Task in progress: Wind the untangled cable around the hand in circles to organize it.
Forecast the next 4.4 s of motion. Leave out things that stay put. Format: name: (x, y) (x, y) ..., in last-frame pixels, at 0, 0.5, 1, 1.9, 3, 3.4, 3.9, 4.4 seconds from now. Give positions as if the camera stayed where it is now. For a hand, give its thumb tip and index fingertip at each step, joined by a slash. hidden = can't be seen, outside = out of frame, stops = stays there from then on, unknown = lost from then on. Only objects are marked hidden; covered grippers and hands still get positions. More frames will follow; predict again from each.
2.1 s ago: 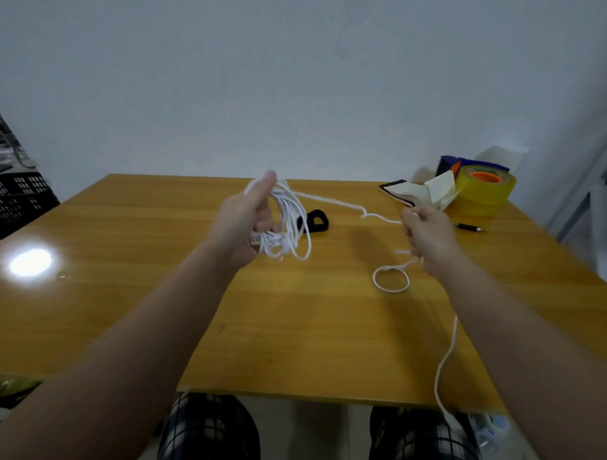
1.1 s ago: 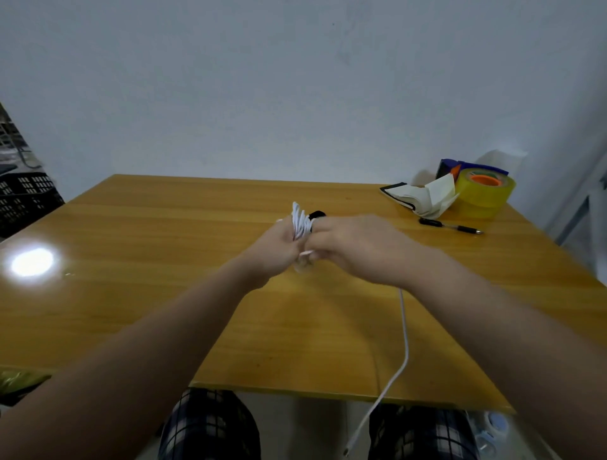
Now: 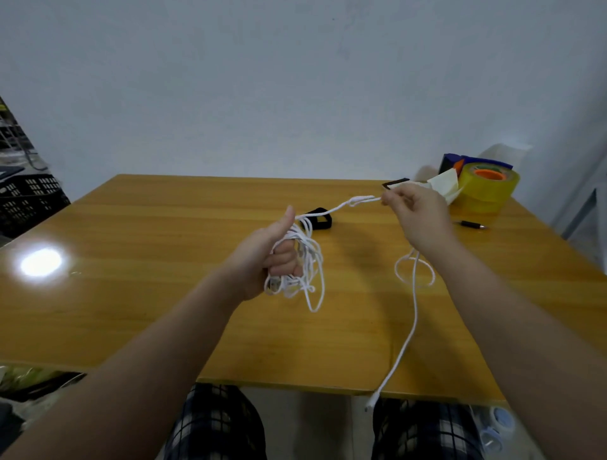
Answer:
white cable: (305, 254) (319, 204) (279, 178) (316, 234) (293, 198) (298, 203) (272, 161) (295, 213)
left hand: (297, 208)/(276, 249) (288, 160)/(279, 201) (250, 138)/(246, 166) (330, 192)/(323, 249) (252, 153)/(249, 199) (260, 156)/(256, 199) (255, 121)/(261, 138) (333, 220)/(317, 236)
right hand: (384, 191)/(380, 200) (375, 238)/(368, 243) (344, 272)/(334, 254) (334, 239)/(338, 241) (393, 189)/(390, 201) (333, 223)/(352, 235) (357, 255)/(355, 264) (345, 239)/(350, 246)

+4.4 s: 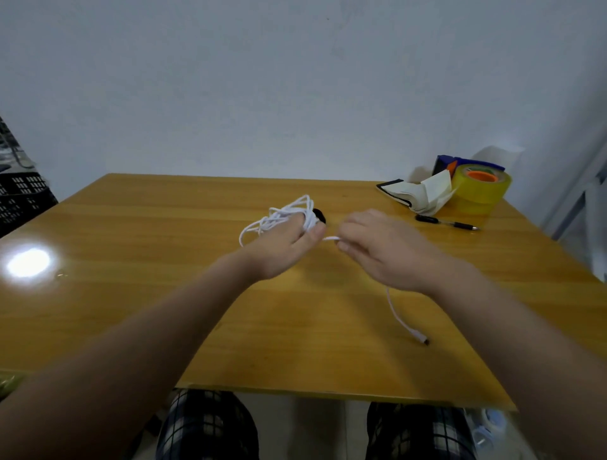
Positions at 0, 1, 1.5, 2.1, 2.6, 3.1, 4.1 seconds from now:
white cable: (287, 214) (289, 239) (266, 203) (289, 221) (297, 240) (308, 225) (279, 237)
left hand: (326, 222)/(310, 238) (269, 190)/(259, 239) (247, 169)/(258, 180) (338, 255)/(302, 249) (322, 250)/(301, 265) (284, 203)/(287, 215) (281, 198)/(291, 220)
right hand: (338, 242)/(343, 249) (369, 212)/(363, 236) (326, 268)/(317, 261) (328, 255)/(325, 257) (340, 222)/(336, 224) (360, 222)/(349, 234) (310, 284)/(296, 283)

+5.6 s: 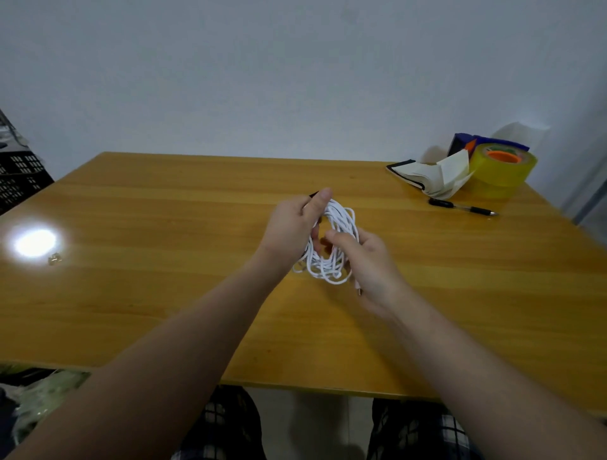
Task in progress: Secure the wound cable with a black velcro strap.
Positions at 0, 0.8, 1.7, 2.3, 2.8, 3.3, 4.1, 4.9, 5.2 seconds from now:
white cable: (336, 248) (320, 250) (302, 232) (306, 235) (303, 237) (291, 250) (314, 270) (309, 276) (319, 277)
black velcro strap: (313, 194) (313, 194) (313, 199) (318, 194) (310, 200) (314, 219) (321, 236) (349, 320) (332, 255)
left hand: (328, 187)/(319, 224) (331, 192)/(324, 231) (285, 201)/(281, 211) (297, 195)/(304, 197) (304, 194)/(306, 193) (290, 205)/(291, 210) (313, 226)/(308, 237) (310, 206)/(303, 229) (323, 208)/(322, 231)
right hand: (324, 233)/(320, 237) (338, 201)/(332, 229) (316, 213)/(311, 204) (331, 185)/(334, 193) (320, 201)/(310, 194) (334, 216)/(327, 207) (328, 210)/(309, 216) (313, 252)/(303, 253) (316, 239)/(323, 210)

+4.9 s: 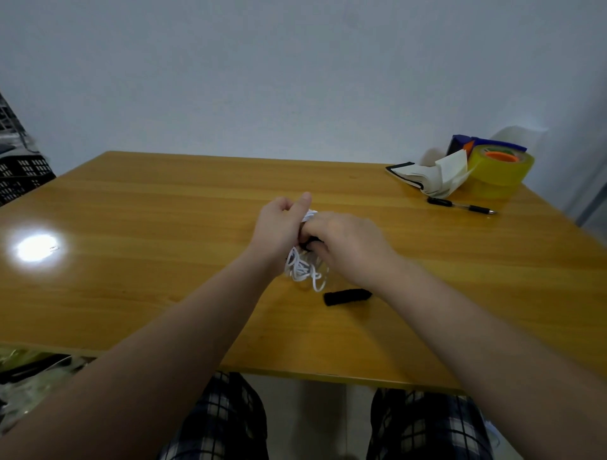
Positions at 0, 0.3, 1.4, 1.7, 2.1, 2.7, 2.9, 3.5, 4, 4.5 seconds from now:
white cable: (305, 263) (314, 263) (318, 252) (318, 254) (320, 249) (317, 261) (328, 264) (324, 265) (309, 262) (325, 260)
black velcro strap: (343, 296) (326, 231) (336, 238) (338, 236) (339, 234) (330, 235) (333, 221) (332, 224) (333, 225) (328, 220)
left hand: (307, 192)/(299, 215) (320, 193)/(318, 215) (315, 195)/(334, 210) (310, 199)/(317, 207) (320, 220)/(326, 215) (319, 213)/(322, 218) (326, 209)/(333, 211) (334, 219)/(332, 228) (324, 230)/(334, 215) (332, 222)/(335, 221)
right hand: (309, 236)/(299, 238) (312, 223)/(320, 195) (317, 238)/(327, 205) (317, 236)/(330, 221) (333, 240)/(328, 217) (313, 240)/(316, 191) (322, 232)/(318, 212) (323, 238)/(327, 230) (349, 182)/(349, 189) (332, 192)/(323, 206)

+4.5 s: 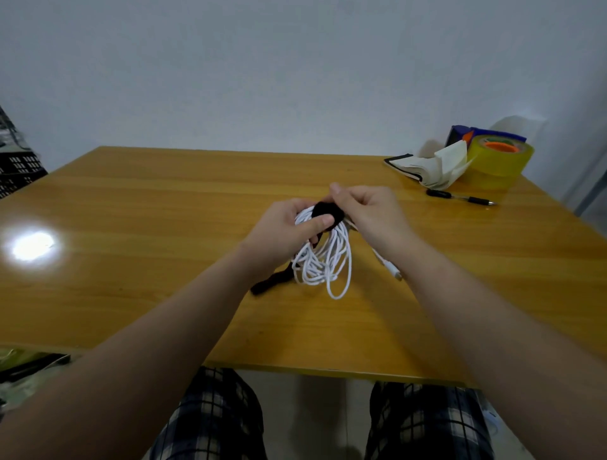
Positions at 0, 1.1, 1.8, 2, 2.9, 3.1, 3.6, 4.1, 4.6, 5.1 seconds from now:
white cable: (324, 254) (321, 253) (331, 252) (319, 256) (318, 257) (311, 247) (319, 258) (302, 246) (314, 243) (297, 242)
black velcro strap: (327, 213) (323, 214) (344, 209) (336, 223) (318, 216) (315, 206) (316, 214) (316, 215) (325, 205) (316, 210)
left hand: (331, 216)/(334, 214) (330, 205)/(316, 206) (332, 217)/(337, 203) (333, 236)/(326, 204) (311, 218)/(310, 206) (311, 214)/(305, 199) (313, 223)/(303, 208) (301, 206)/(301, 194) (312, 214)/(319, 195) (305, 209)/(308, 194)
right hand: (331, 185)/(322, 199) (324, 220)/(326, 213) (337, 180)/(353, 171) (325, 198)/(326, 195) (318, 233)/(314, 198) (312, 226)/(308, 188) (315, 221)/(306, 212) (336, 225)/(327, 218) (334, 187)/(351, 179) (299, 194)/(294, 206)

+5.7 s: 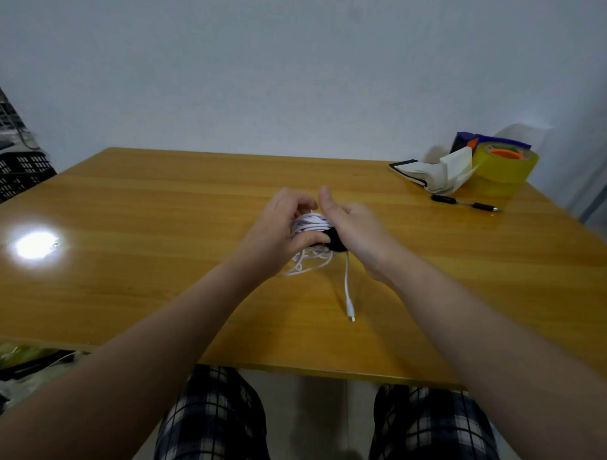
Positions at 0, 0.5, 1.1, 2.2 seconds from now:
white cable: (311, 248) (308, 261) (314, 242) (293, 204)
black velcro strap: (335, 240) (330, 244) (336, 213) (303, 189)
left hand: (333, 231)/(313, 207) (313, 229)/(317, 245) (325, 212)/(330, 231) (283, 176)/(271, 199)
right hand: (313, 182)/(306, 233) (304, 214)/(299, 240) (347, 183)/(336, 211) (316, 190)/(319, 191)

